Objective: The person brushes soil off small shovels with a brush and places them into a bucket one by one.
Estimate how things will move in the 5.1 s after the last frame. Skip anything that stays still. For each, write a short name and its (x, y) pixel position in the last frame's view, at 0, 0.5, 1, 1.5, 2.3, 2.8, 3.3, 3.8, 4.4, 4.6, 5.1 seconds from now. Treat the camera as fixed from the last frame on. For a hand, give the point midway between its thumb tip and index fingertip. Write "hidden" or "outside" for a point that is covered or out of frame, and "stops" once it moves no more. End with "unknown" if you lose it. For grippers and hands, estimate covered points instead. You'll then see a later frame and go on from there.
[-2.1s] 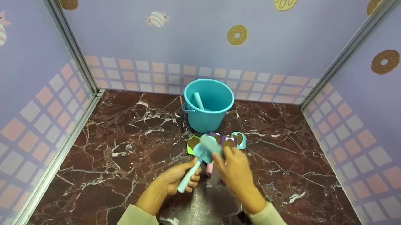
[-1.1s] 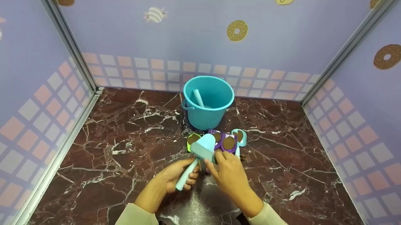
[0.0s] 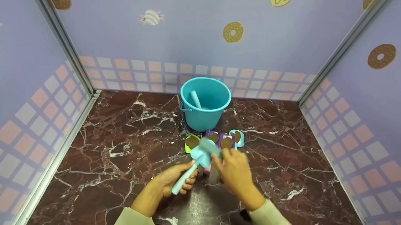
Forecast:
teal scrub brush: (213, 149) (224, 144) (225, 145) (224, 149) (227, 153) stops
light blue pointed shovel: (195, 166) (194, 164) (192, 158) (192, 124) (195, 91) (198, 98) (195, 93) (194, 92) (192, 101) stops
left hand: (192, 166) (189, 166) (187, 159) (189, 125) (188, 95) (190, 96) (197, 96) (198, 95) (188, 110) (183, 121) (185, 139)
right hand: (216, 154) (226, 150) (228, 150) (227, 154) (230, 158) stops

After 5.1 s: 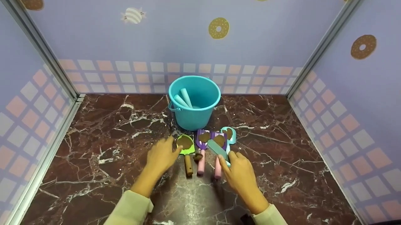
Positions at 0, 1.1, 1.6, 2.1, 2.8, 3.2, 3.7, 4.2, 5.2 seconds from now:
teal scrub brush: (219, 151) (215, 154) (217, 151) (203, 149) (205, 146) (210, 143) (199, 148) (211, 141) (208, 139)
green shovel with wooden handle: (187, 155) (184, 151) (178, 149) (185, 145) (195, 150) (194, 151) (194, 151) (190, 151) (191, 149)
brown soil clump: (185, 142) (188, 142) (184, 140) (193, 136) (207, 138) (203, 147) (206, 141) (202, 145) (184, 145)
left hand: (176, 140) (179, 154) (172, 149) (177, 145) (186, 147) (185, 149) stops
right hand: (222, 157) (219, 159) (220, 157) (207, 153) (209, 150) (212, 148) (203, 151) (214, 146) (212, 145)

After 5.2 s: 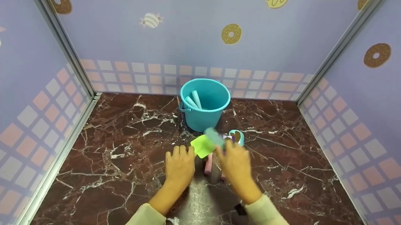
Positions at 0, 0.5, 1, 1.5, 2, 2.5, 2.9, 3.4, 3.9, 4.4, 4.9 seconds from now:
teal scrub brush: (217, 139) (222, 141) (210, 147) (211, 146) (222, 141) (224, 142) (222, 144) (205, 155) (217, 142) (211, 147) (204, 152)
green shovel with wooden handle: (199, 148) (199, 149) (200, 149) (199, 148) (200, 149) (197, 148) (195, 156) (197, 161) stops
brown soil clump: (194, 144) (185, 143) stops
left hand: (191, 149) (190, 150) (192, 149) (190, 149) (190, 151) (190, 151) (194, 155) stops
right hand: (220, 146) (223, 146) (213, 151) (216, 150) (225, 147) (227, 147) (225, 150) (210, 159) (218, 148) (214, 153) (209, 157)

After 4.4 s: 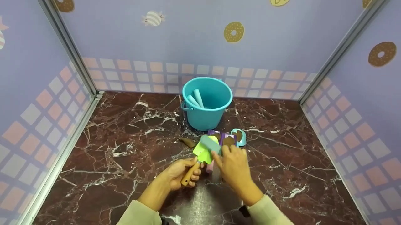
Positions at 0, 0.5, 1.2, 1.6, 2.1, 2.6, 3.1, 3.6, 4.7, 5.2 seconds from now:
teal scrub brush: (212, 146) (205, 151) (210, 147) (217, 144) (230, 139) (230, 144) (227, 147) (226, 148) (232, 148) (235, 143)
green shovel with wooden handle: (199, 161) (197, 159) (199, 157) (200, 158) (199, 155) (195, 119) (202, 94) (203, 100) hidden hidden
left hand: (197, 159) (197, 157) (198, 155) (199, 157) (197, 153) (194, 118) (196, 98) (194, 95) (197, 102) (184, 137)
right hand: (215, 152) (211, 156) (214, 152) (219, 149) (231, 145) (233, 149) (229, 153) (229, 154) (234, 154) (239, 149)

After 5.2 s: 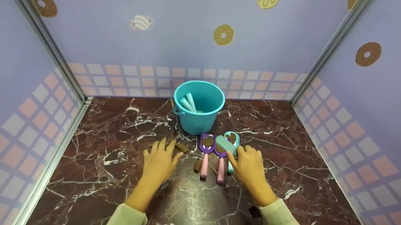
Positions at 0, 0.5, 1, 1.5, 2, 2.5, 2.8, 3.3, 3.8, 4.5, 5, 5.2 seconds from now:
teal scrub brush: (227, 146) (227, 146) (228, 149) (228, 150) (227, 150) (210, 152) (201, 153) (199, 152) (211, 144) (214, 143) (203, 150) (204, 150)
purple shovel with pink handle: (206, 154) (206, 154) (207, 154) (207, 151) (201, 149) (190, 151) (189, 152) (190, 154) stops
brown soil clump: (208, 141) (208, 141) (209, 142) (209, 142) (206, 140) (197, 146) (202, 145) (204, 146) (200, 148) (204, 150) hidden hidden
left hand: (176, 142) (184, 151) (203, 153) (200, 150) (192, 150) (181, 152) stops
right hand: (232, 152) (231, 152) (232, 154) (231, 156) (231, 156) (215, 159) (205, 159) (203, 157) (213, 149) (216, 147) (206, 157) (208, 156)

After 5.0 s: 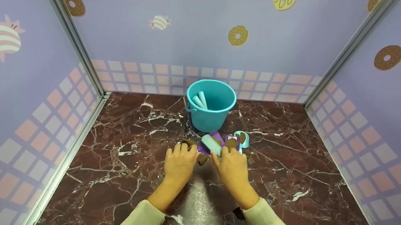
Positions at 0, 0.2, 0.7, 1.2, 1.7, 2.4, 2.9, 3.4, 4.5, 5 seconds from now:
teal scrub brush: (213, 146) (214, 146) (213, 146) (206, 149) (220, 138) (219, 140) (215, 143) (226, 137) (206, 148) (203, 152)
purple shovel with pink handle: (202, 149) (203, 149) (199, 149) (201, 148) (199, 149) (197, 149) (199, 148) (195, 146) (196, 159) (195, 159)
left hand: (194, 148) (194, 148) (192, 148) (192, 148) (189, 148) (189, 148) (190, 147) (186, 148) (192, 159) (191, 159)
right hand: (216, 152) (217, 152) (217, 153) (212, 155) (224, 144) (224, 145) (221, 148) (231, 144) (213, 153) (210, 155)

